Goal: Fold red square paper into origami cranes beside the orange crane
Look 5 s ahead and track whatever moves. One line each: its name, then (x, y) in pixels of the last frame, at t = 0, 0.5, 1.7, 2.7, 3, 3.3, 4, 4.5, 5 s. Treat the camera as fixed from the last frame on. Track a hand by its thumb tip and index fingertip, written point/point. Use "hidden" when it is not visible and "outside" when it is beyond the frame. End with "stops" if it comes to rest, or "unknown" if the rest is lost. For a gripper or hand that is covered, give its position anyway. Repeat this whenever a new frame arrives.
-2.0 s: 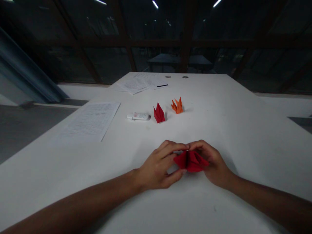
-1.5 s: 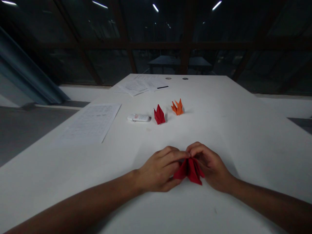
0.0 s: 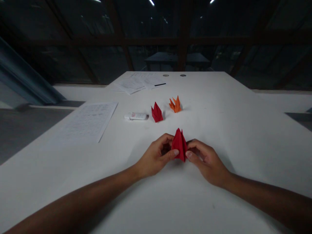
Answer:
red origami crane: (179, 146) (184, 155) (184, 152) stops
left hand: (181, 153)/(178, 146) (183, 159)/(186, 151) (182, 158)/(182, 152) (180, 157)/(182, 149) (180, 157)/(182, 152) (177, 154)/(178, 148) (176, 158)/(181, 153) (177, 157)/(181, 152) (179, 156)/(180, 151)
right hand: (186, 152)/(184, 152) (192, 150)/(191, 142) (191, 148)/(190, 148) (193, 154)/(192, 143) (193, 154)/(191, 146) (194, 155)/(193, 149) (194, 156)/(195, 150) (195, 150)/(195, 146) (192, 152)/(189, 144)

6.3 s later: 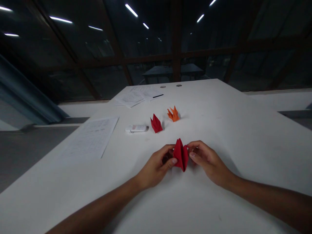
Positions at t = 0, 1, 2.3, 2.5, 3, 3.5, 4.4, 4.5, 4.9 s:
red origami crane: (181, 155) (184, 161) (174, 145) (174, 144) (177, 141) (177, 143) (183, 148) (183, 150) (179, 144)
left hand: (178, 160)/(180, 150) (183, 167)/(176, 163) (163, 143)/(162, 145) (162, 143)/(162, 145) (161, 141)/(163, 145) (162, 141)/(164, 143) (171, 147)/(171, 145) (174, 149)/(173, 147) (166, 146)/(167, 142)
right hand: (190, 152)/(187, 149) (189, 160)/(191, 165) (194, 147)/(199, 153) (193, 146)/(199, 152) (196, 143)/(201, 147) (195, 141)/(200, 145) (190, 145)/(187, 144) (190, 147)/(186, 147) (192, 145)/(190, 145)

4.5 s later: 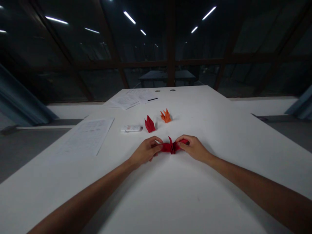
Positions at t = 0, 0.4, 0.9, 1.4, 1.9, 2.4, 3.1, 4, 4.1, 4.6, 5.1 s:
red origami crane: (172, 147) (168, 142) (169, 145) (172, 144) (171, 145) (163, 143) (173, 142) (169, 141) (169, 141) (168, 140) (185, 124)
left hand: (164, 146)/(163, 144) (157, 144)/(158, 140) (160, 144)/(160, 142) (142, 131)/(144, 136) (165, 137)/(162, 133) (156, 137)/(152, 139) (173, 143)/(169, 129) (168, 143)/(166, 135) (167, 143)/(166, 135) (159, 137)/(157, 132) (153, 132)/(149, 124)
right hand: (177, 144)/(175, 144) (180, 143)/(178, 143) (182, 140)/(182, 139) (188, 131)/(187, 133) (186, 135)/(186, 134) (185, 137)/(184, 135) (183, 138)/(182, 133) (182, 140)/(179, 140) (183, 140)/(178, 141) (181, 148)/(178, 149) (193, 133)/(196, 120)

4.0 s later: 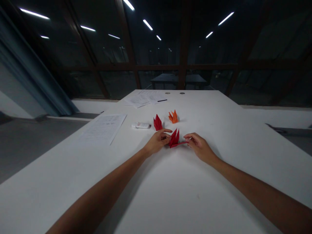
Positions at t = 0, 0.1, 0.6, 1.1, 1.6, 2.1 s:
red origami crane: (175, 139) (175, 139) (174, 137) (191, 125) stops
left hand: (173, 141)/(172, 133) (173, 141)/(172, 134) (166, 134)/(164, 130) (161, 129)/(157, 122) (160, 130)/(160, 127) (159, 128)/(159, 127)
right hand: (187, 140)/(184, 139) (188, 139)/(183, 140) (185, 146)/(182, 147) (198, 135)/(202, 122) (195, 137)/(197, 130) (188, 119)/(192, 120)

